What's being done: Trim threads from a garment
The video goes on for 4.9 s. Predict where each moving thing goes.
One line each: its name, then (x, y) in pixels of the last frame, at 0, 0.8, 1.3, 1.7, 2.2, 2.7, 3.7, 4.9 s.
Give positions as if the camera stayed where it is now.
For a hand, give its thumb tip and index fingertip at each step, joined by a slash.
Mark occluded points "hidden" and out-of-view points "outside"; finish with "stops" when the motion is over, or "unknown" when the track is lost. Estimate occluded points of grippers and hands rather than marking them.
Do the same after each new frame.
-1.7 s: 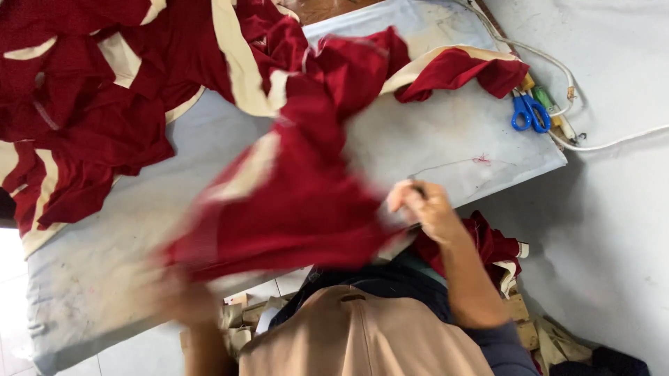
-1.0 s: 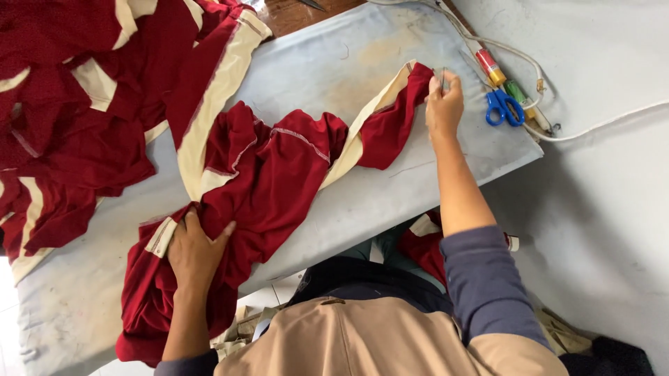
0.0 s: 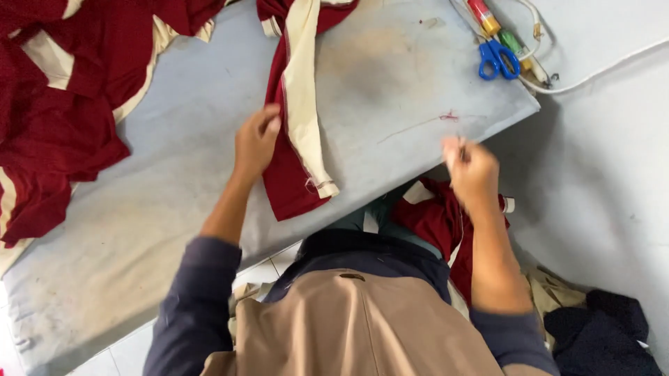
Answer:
red and cream long-sleeved shirt: (298, 94) (280, 123) (268, 132) (279, 133) (282, 120) (285, 119) (293, 73) (296, 69)
small black thread snips: (463, 153) (340, 178) (311, 197) (322, 188) (338, 208) (332, 207) (338, 211) (365, 161)
left hand: (278, 118)/(278, 107) (262, 192)/(249, 174) (256, 221)/(256, 211) (288, 218)/(300, 212) (293, 200)/(299, 204) (303, 205)/(306, 207) (314, 208)/(316, 235) (254, 169)/(296, 161)
right hand: (443, 147)/(444, 161) (324, 184)/(331, 186) (297, 198)/(296, 189) (307, 193)/(304, 194) (327, 218)/(330, 212) (315, 212)/(320, 210) (313, 212)/(313, 210) (336, 159)/(335, 148)

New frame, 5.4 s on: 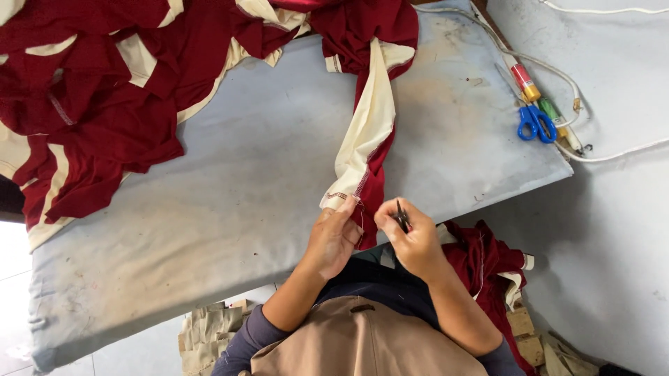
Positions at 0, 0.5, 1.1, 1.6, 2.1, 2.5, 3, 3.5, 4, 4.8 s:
red and cream long-sleeved shirt: (371, 99) (373, 100) (371, 127) (369, 138) (370, 134) stops
small black thread snips: (401, 218) (413, 207) (417, 212) (411, 244) (391, 227) (391, 227) (392, 230) (392, 230) (392, 238) (397, 203)
left hand: (353, 198)/(358, 205) (365, 219)/(374, 214) (358, 221)/(366, 217) (366, 219)/(368, 215) (367, 220)/(366, 226) (370, 224)/(368, 232) (373, 226)/(371, 234) (369, 225)/(369, 231) (369, 223)/(366, 236) (363, 259)/(362, 266)
right hand: (378, 211)/(376, 219) (389, 209)/(385, 217) (390, 214)/(388, 218) (393, 259)/(392, 272) (382, 232)/(392, 220) (383, 231)/(393, 224) (384, 230)/(393, 226) (386, 230)/(394, 227) (375, 237)/(387, 230) (378, 204)/(380, 196)

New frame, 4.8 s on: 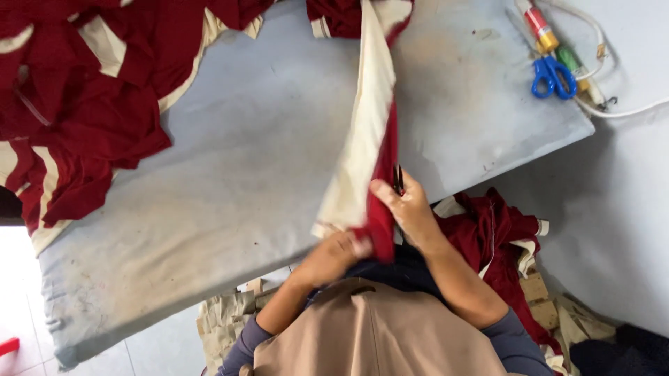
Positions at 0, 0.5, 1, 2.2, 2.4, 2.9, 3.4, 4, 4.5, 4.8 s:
red and cream long-sleeved shirt: (371, 104) (337, 130) (340, 186) (310, 145) (310, 145) (310, 145) (310, 145) (310, 145) (292, 139) (277, 95)
small black thread snips: (398, 182) (349, 156) (308, 135) (400, 90) (400, 85) (407, 80) (407, 81) (363, 78) (477, 15) outside
left hand: (365, 242)/(365, 248) (348, 223)/(336, 200) (267, 278)/(269, 276) outside outside outside outside (205, 200)/(203, 188) (223, 221)/(217, 222) outside
right hand: (377, 185)/(380, 175) (353, 311)/(339, 293) (318, 142)/(315, 129) (391, 82)/(385, 92) (391, 76)/(386, 87) (397, 70)/(391, 81) (401, 69)/(394, 76) (342, 78)/(329, 76) (282, 38)/(291, 55) outside

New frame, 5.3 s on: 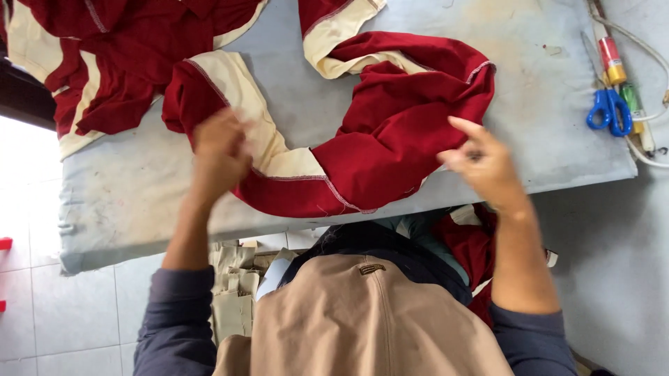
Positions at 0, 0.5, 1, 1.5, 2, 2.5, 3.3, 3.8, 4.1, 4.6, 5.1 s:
red and cream long-sleeved shirt: (371, 146) (447, 140) (419, 135) (425, 128) (433, 135) (431, 130) (366, 114) (474, 29) (409, 102) (395, 104) (412, 111)
small black thread snips: (475, 156) outside (494, 138) (472, 183) (485, 216) (514, 188) (485, 95) outside (529, 188) (456, 181) (499, 226)
left hand: (238, 142)/(251, 126) (343, 151)/(328, 146) (406, 185)/(404, 137) (404, 187)/(401, 139) (413, 176)/(413, 139) (412, 137)/(414, 135) (320, 164)/(301, 135) outside (287, 144)/(287, 131) (375, 190)/(381, 179) (411, 186)/(415, 184)
right hand: (449, 155)/(448, 133) (641, 117)/(644, 102) (483, 139)/(477, 138) (453, 176)/(449, 175) (471, 210)/(460, 210) (488, 182)/(487, 185) (486, 90)/(471, 85) outside (505, 183)/(506, 179) (440, 180)/(437, 177) (480, 212)/(476, 207)

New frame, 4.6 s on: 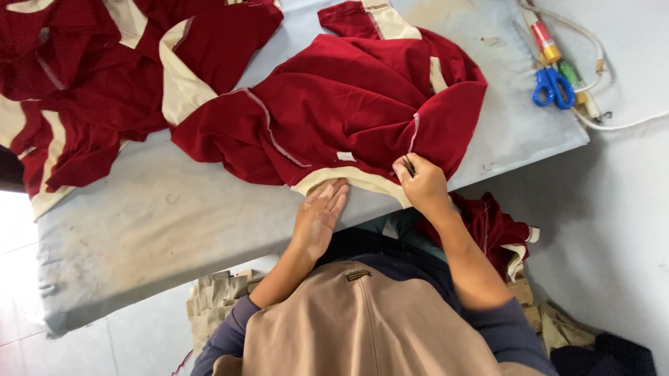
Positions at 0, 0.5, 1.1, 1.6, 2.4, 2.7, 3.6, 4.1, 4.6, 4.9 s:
red and cream long-sleeved shirt: (340, 104) (356, 108) (357, 113) (348, 115) (352, 116) stops
small black thread snips: (410, 166) (453, 200) (443, 199) (429, 199) (422, 204) (416, 200) (423, 200) (411, 198) (408, 208) (407, 214)
left hand: (334, 186)/(341, 176) (370, 178)/(375, 176) (399, 186)/(399, 188) (392, 190)/(393, 193) (397, 198)/(398, 200) (399, 197)/(399, 200) (385, 191)/(388, 187) (392, 193)/(396, 193) (391, 196)/(394, 196) (392, 191)/(395, 199)
right hand: (396, 168)/(393, 166) (434, 190)/(430, 186) (420, 194)/(416, 197) (427, 200)/(431, 181) (422, 202)/(426, 204) (417, 197)/(419, 196) (426, 204)/(426, 182) (416, 197)/(417, 193) (417, 192)/(415, 186) (395, 210)/(394, 204)

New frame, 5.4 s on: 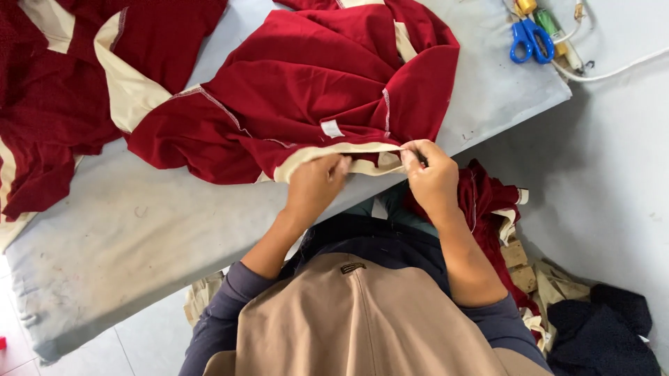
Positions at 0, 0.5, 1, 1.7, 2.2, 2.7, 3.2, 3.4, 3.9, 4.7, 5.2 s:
red and cream long-sleeved shirt: (317, 92) (312, 97) (307, 98) (304, 95) (306, 95) (305, 96) (307, 96) (304, 96) (303, 94) (302, 98) (302, 99)
small black thread snips: (420, 157) (424, 177) (395, 148) (380, 176) (398, 193) (380, 173) (373, 175) (378, 179) (405, 156) (424, 154) (415, 167)
left hand: (349, 165)/(347, 166) (343, 157)/(357, 149) (338, 162)/(346, 155) (346, 173)/(349, 163) (357, 172)/(362, 166) (347, 168)/(352, 174) (352, 173)/(354, 179) (351, 170)/(347, 184) (348, 168)/(351, 170) (348, 179)/(354, 167) (334, 163)/(340, 157)
right hand: (402, 152)/(402, 149) (410, 159)/(414, 160) (373, 143)/(365, 137) (363, 176)/(369, 168) (367, 196)/(371, 193) (379, 179)/(379, 162) (377, 179)/(378, 170) (373, 182)/(375, 167) (381, 156)/(395, 160) (407, 146)/(404, 156) (394, 161)/(393, 167)

